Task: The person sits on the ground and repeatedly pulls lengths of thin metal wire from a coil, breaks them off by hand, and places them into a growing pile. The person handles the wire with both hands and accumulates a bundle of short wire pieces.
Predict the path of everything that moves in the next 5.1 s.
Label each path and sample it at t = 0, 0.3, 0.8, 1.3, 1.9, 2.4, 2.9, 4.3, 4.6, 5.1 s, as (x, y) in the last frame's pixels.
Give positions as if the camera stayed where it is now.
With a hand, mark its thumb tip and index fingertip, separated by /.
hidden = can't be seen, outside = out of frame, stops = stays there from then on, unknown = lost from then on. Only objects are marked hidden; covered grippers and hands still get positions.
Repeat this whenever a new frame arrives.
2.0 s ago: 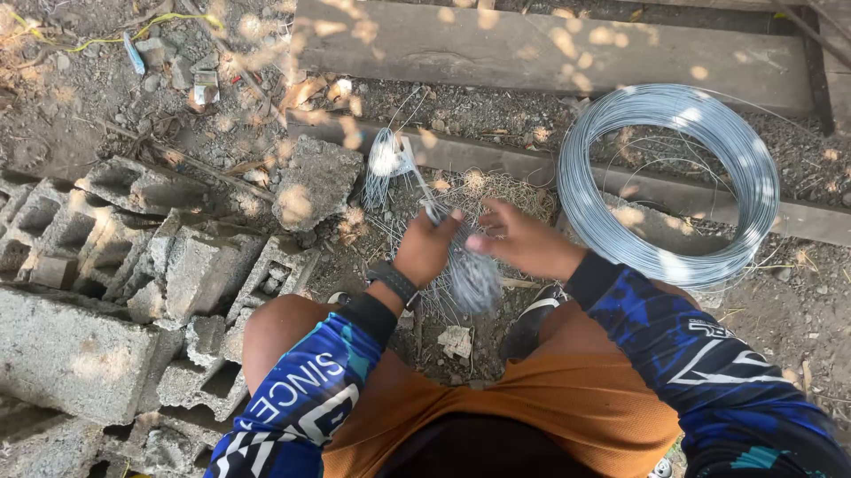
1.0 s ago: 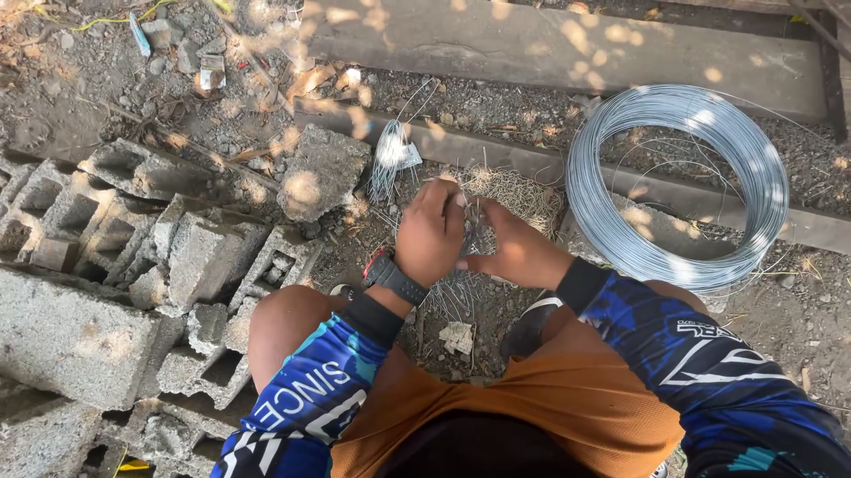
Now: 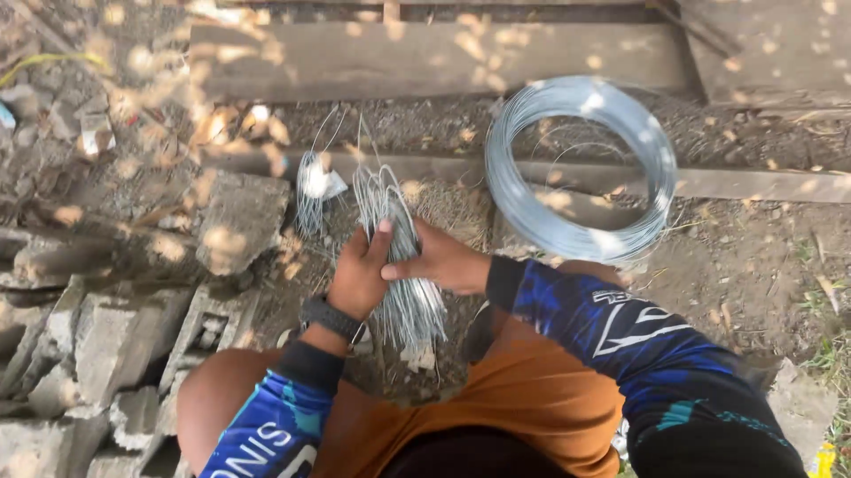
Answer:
large bundle of folded wire pieces: (396, 259) (402, 251) (402, 243) (392, 239) (391, 243) (407, 257) (436, 218) (394, 271) (398, 271) (405, 277)
left hand: (386, 227)/(387, 252) (387, 218)/(391, 240) (394, 231)/(387, 250) (386, 228)/(383, 237) (372, 225)/(373, 207) (403, 257)/(396, 256) (407, 299)/(404, 296) (381, 219)/(371, 230) (378, 209)/(376, 224) (372, 207)/(381, 213)
right hand: (389, 268)/(387, 226) (399, 243)/(400, 223) (415, 215)/(412, 221) (388, 270)/(398, 220) (406, 252)/(399, 220) (414, 230)/(416, 216) (465, 153)/(468, 161) (410, 254)/(398, 231) (403, 258)/(402, 225) (436, 229)/(433, 214)

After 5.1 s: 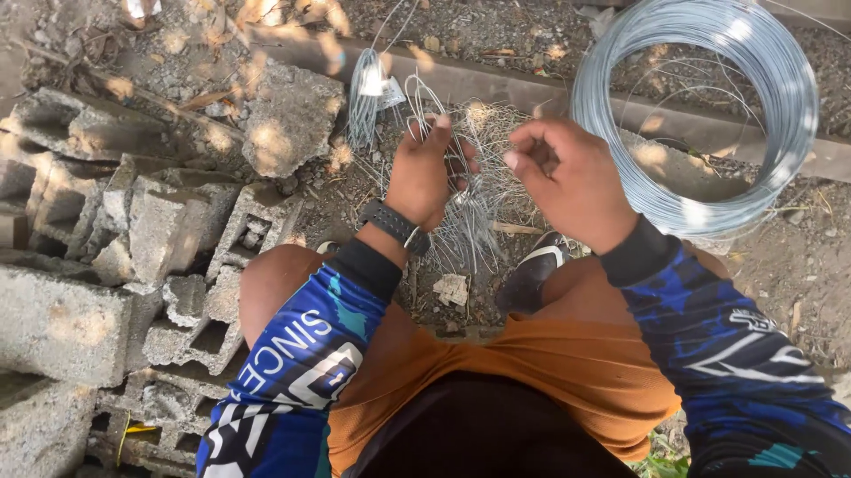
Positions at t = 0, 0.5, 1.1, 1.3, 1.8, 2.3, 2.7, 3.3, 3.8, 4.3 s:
large bundle of folded wire pieces: (459, 206) (457, 195) (454, 188) hidden hidden hidden hidden hidden hidden hidden
bent length of thin wire: hidden hidden hidden hidden (571, 107) (579, 130) (580, 132) (565, 113) (450, 65) (456, 115)
left hand: (437, 118)/(446, 126) (408, 114)/(434, 120) (450, 149)/(409, 96) (483, 198)/(483, 153) (403, 155)/(399, 142) (429, 195)/(431, 180) (400, 172)/(394, 179) (397, 168)/(383, 169) (444, 99)/(456, 44) (460, 157)/(469, 147)
right hand: (515, 158)/(514, 139) (483, 184)/(477, 179) (498, 163)/(507, 174) (492, 169)/(501, 173) (596, 114)/(607, 124) (617, 136)/(632, 135) (619, 120)/(620, 130) (643, 88)/(648, 89) (540, 104)/(552, 85) (475, 230)/(480, 241)

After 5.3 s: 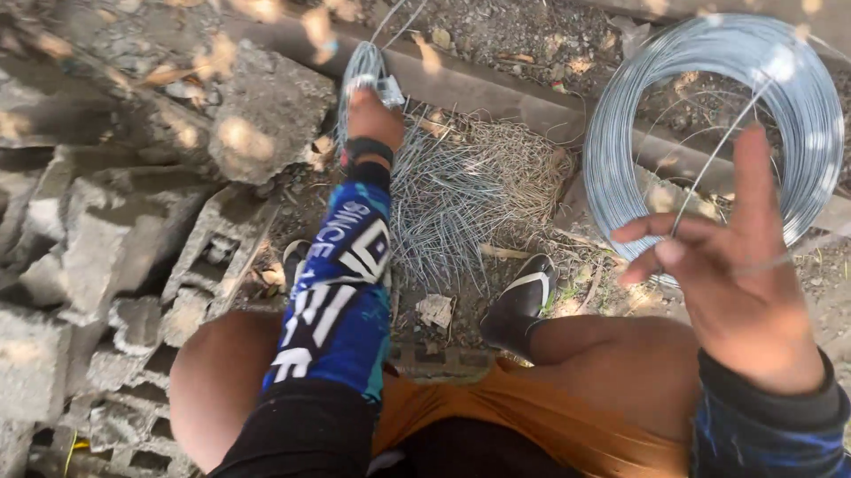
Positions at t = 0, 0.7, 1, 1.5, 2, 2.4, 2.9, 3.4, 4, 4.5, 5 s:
small bundle of folded wire pieces: (362, 77) (397, 71) (368, 77) (486, 261) (455, 280) (458, 293) (479, 278) (501, 328) (509, 329) (496, 291) (463, 224)
bent length of thin wire: (718, 153) (787, 187) (616, 143) (506, 194) hidden hidden hidden hidden hidden hidden (476, 136)
left hand: (393, 108)/(376, 96) (398, 76)/(386, 80) (365, 55)/(385, 79) (500, 212)/(499, 208) (414, 147)/(431, 191) (396, 137)/(403, 192) (435, 144)/(433, 175) (475, 209)/(460, 203) (475, 195)/(486, 227) (392, 178)/(418, 161) (386, 196)/(405, 202)
right hand: (664, 256)/(745, 134) (652, 211)/(665, 127) (582, 185)/(585, 166) (512, 238)/(543, 173) (448, 310)/(487, 250) (454, 306)/(491, 245) (475, 274)/(488, 244) (489, 252)/(508, 212) (493, 216)/(512, 168) (472, 209)/(485, 188) (455, 159)/(486, 150)

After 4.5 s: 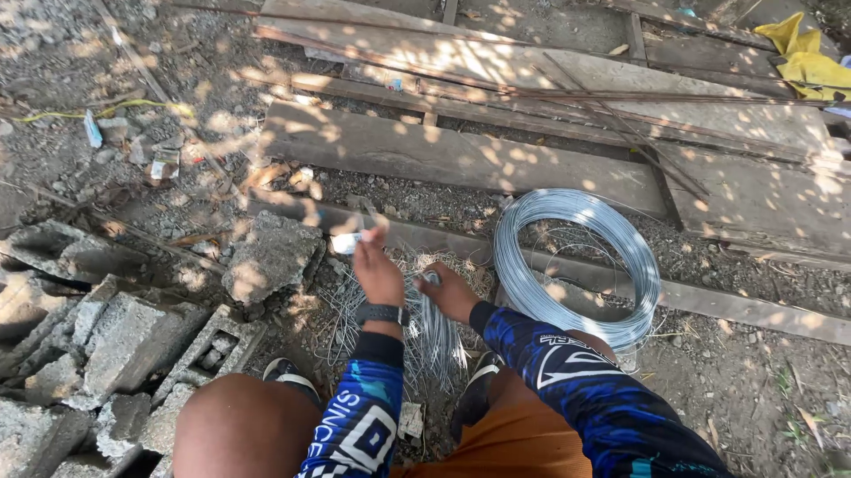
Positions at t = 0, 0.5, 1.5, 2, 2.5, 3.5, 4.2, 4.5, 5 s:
small bundle of folded wire pieces: (436, 319) (409, 307) (374, 284) (374, 284) (374, 284) hidden hidden hidden hidden
bent length of thin wire: hidden (415, 260) (454, 295) (494, 277) (560, 248) (468, 191) (530, 242) (525, 212) (464, 244)
left hand: (364, 241)/(381, 232) (345, 314)/(360, 321) (396, 343)/(374, 336) (349, 338)/(342, 328) (329, 333)/(321, 316) (426, 230)/(437, 215) (447, 227)/(437, 244) (470, 263)/(447, 255) (488, 310)/(475, 301)
right hand: (415, 282)/(423, 274) (401, 274)/(423, 273) (447, 314)/(449, 306) (497, 224)/(500, 231) (595, 229)/(587, 234) (468, 214)/(456, 213) (493, 279)/(523, 279) (482, 239)/(509, 247) (462, 255)/(448, 255)

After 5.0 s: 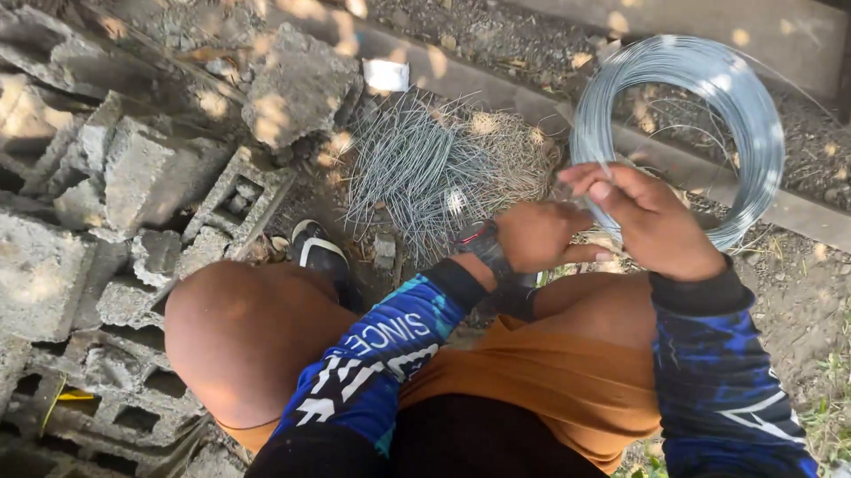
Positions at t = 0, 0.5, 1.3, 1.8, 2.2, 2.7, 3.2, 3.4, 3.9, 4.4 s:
bent length of thin wire: (601, 173) (671, 118) (669, 159) (705, 152) (738, 145) (788, 135) (759, 151) (784, 169) (619, 116) (716, 157)
left hand: (600, 259)/(578, 232) (545, 220)/(543, 182) (470, 99)/(484, 114) (569, 153)/(571, 127) (593, 205)/(592, 196) (423, 186)/(408, 168) (415, 160)/(413, 167) (420, 148)/(419, 149) (477, 122)/(492, 128) (557, 211)/(539, 228)
right hand: (594, 190)/(569, 181) (677, 135)/(659, 143) (622, 157)/(617, 148) (588, 154)/(571, 108) unknown

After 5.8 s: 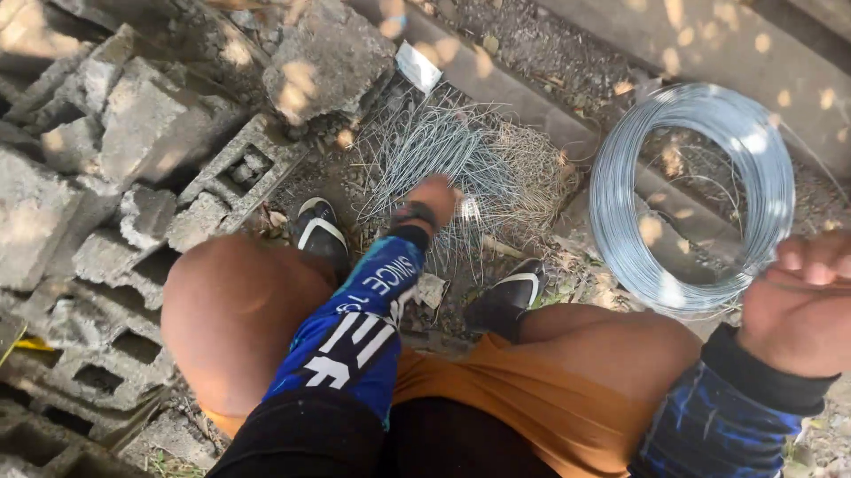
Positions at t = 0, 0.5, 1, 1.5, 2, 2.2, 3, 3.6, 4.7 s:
bent length of thin wire: hidden (720, 239) (628, 182) (766, 215) (656, 197) (707, 204) (717, 241) hidden (558, 138)
left hand: (454, 195)/(444, 191) (421, 161)/(420, 153) (483, 113)/(495, 131) (556, 172)/(557, 191) (567, 184)/(570, 189) (557, 205)/(569, 191) (453, 178)/(436, 137) (416, 134)/(407, 138) (487, 156)/(472, 158)
right hand: outside/(846, 272) (775, 222)/(758, 219) (592, 219)/(582, 202) (706, 201)/(679, 192) (614, 227)/(600, 216) (662, 215)/(641, 171) (773, 209)/(702, 210) (734, 220)/(656, 207) (517, 202)/(523, 178)

